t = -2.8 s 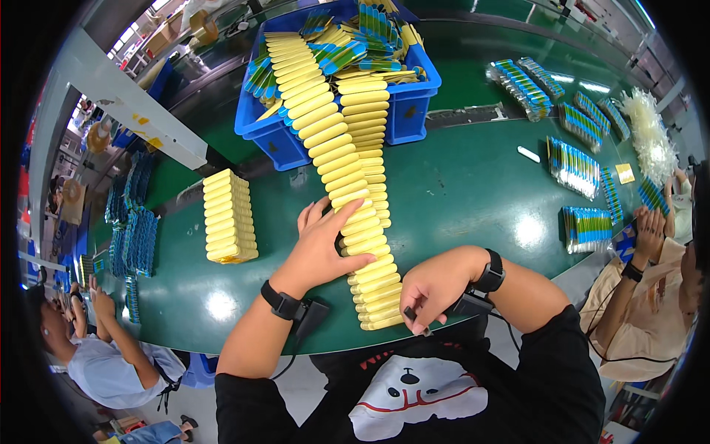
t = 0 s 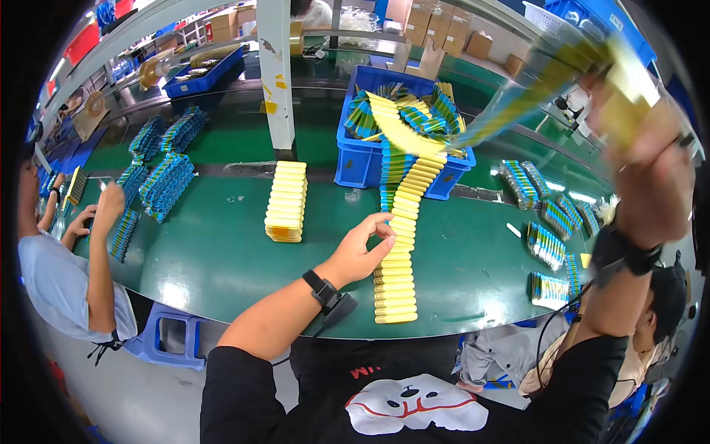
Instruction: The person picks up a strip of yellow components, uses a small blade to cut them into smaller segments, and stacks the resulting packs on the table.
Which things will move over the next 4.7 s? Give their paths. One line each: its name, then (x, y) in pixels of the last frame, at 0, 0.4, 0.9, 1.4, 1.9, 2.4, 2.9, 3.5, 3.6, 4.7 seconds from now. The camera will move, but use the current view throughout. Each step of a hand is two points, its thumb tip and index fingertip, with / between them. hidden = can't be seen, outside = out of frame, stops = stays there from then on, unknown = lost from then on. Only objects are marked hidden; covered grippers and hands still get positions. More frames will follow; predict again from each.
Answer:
long strip of yellow components with blue-green backs: (455, 142) (407, 199) (391, 190) (390, 180) (383, 172) (403, 174) (403, 192) (395, 188) (395, 188) (400, 196)
small black blade: hidden (476, 290) (417, 321) (429, 253) (412, 253) (438, 267) (422, 318) (423, 252) (419, 254) (425, 311)
left hand: (395, 241)/(397, 214) (406, 293)/(408, 230) (395, 270)/(402, 225) (391, 272)/(397, 224) (392, 271)/(398, 219) (416, 303)/(431, 248) (396, 275)/(397, 231) (393, 273)/(392, 222) (393, 273)/(392, 222) (401, 264)/(400, 214)
right hand: (628, 210)/(607, 187) (463, 305)/(457, 304) (412, 323)/(407, 329) (415, 266)/(408, 262) (407, 257)/(404, 248) (430, 275)/(424, 273) (420, 325)/(415, 330) (414, 253)/(409, 246) (410, 255)/(405, 247) (424, 319)/(415, 322)

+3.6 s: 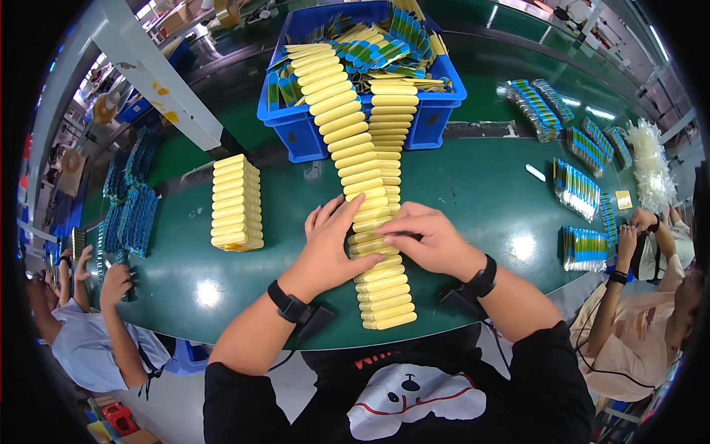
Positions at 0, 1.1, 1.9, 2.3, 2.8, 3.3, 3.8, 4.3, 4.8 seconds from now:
long strip of yellow components with blue-green backs: (353, 155) (350, 174) (346, 151) (342, 142) (355, 170) (354, 181) (355, 178) (343, 140) (327, 108)
small black blade: (402, 235) (417, 311) (416, 219) (408, 224) (423, 265) (414, 306) (410, 304) (391, 228) (420, 192)
left hand: (377, 261)/(362, 197) (375, 259)/(361, 194) (375, 260)/(368, 198) (376, 258)/(363, 192) (384, 284)/(375, 216) (375, 257)/(365, 204) (376, 260)/(368, 209) (376, 259)/(370, 206) (380, 256)/(372, 209)
right hand: (391, 239)/(382, 231) (415, 324)/(407, 325) (402, 232)/(392, 224) (397, 232)/(389, 224) (415, 272)/(410, 277) (409, 316)/(410, 321) (408, 316)/(410, 319) (384, 236)/(374, 226) (409, 197)/(403, 195)

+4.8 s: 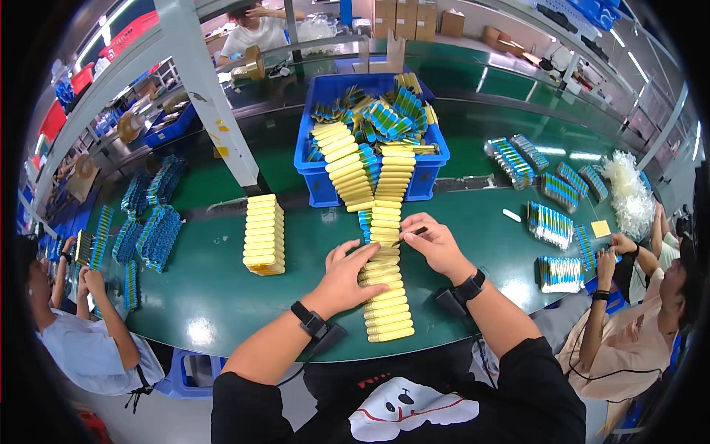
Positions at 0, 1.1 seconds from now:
long strip of yellow components with blue-green backs: (345, 164) (336, 58)
small black blade: (415, 233) outside
left hand: (382, 285)/(377, 247) (365, 160)/(314, 123)
right hand: (406, 237)/(402, 236) outside

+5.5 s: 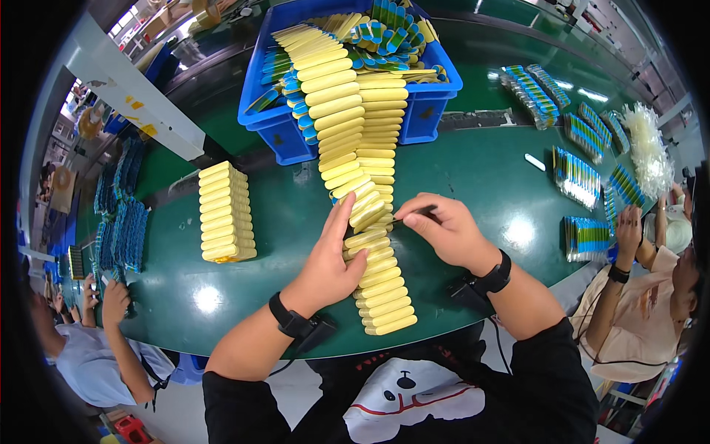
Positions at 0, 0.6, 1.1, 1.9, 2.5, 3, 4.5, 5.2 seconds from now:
long strip of yellow components with blue-green backs: (337, 124) (338, 115) (340, 160) (342, 144) (329, 116) (340, 165) (326, 134) (326, 177)
small black blade: (415, 213) (418, 219) (411, 316) (411, 218) (414, 219) (420, 317) (413, 218) (410, 313)
left hand: (361, 251)/(352, 192) (349, 256)/(347, 194) (365, 266)/(356, 199) (366, 261)/(357, 193) (369, 269)/(358, 196) (371, 278)/(354, 207) (376, 278)/(359, 196) (348, 238)/(328, 188)
right hand: (401, 226)/(394, 221) (411, 223)/(400, 227) (407, 329)/(405, 330) (397, 236)/(388, 232) (404, 228)/(397, 221) (417, 334)/(413, 333) (405, 226)/(397, 222) (407, 329)/(403, 327)

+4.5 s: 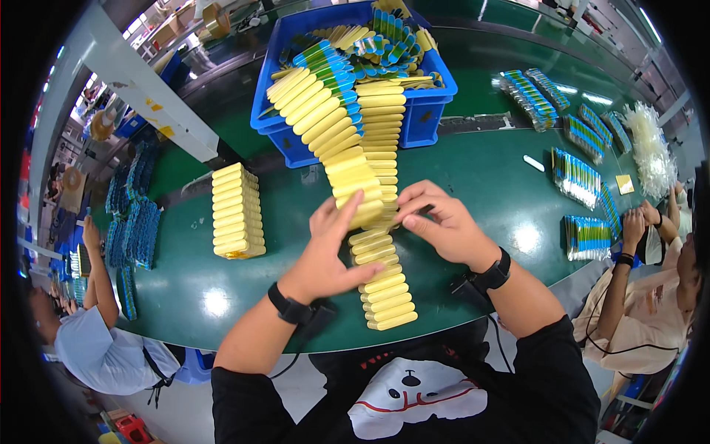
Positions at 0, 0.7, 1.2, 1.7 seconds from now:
long strip of yellow components with blue-green backs: (331, 139) (330, 177) (318, 174) (316, 177)
small black blade: (413, 215) (410, 306) stops
left hand: (379, 274)/(362, 196) (351, 235)/(332, 188) (342, 238)/(315, 186) (366, 258)/(363, 216)
right hand: (404, 224)/(397, 220) (407, 322)/(403, 321) (409, 325)/(406, 326) (404, 321)/(406, 324)

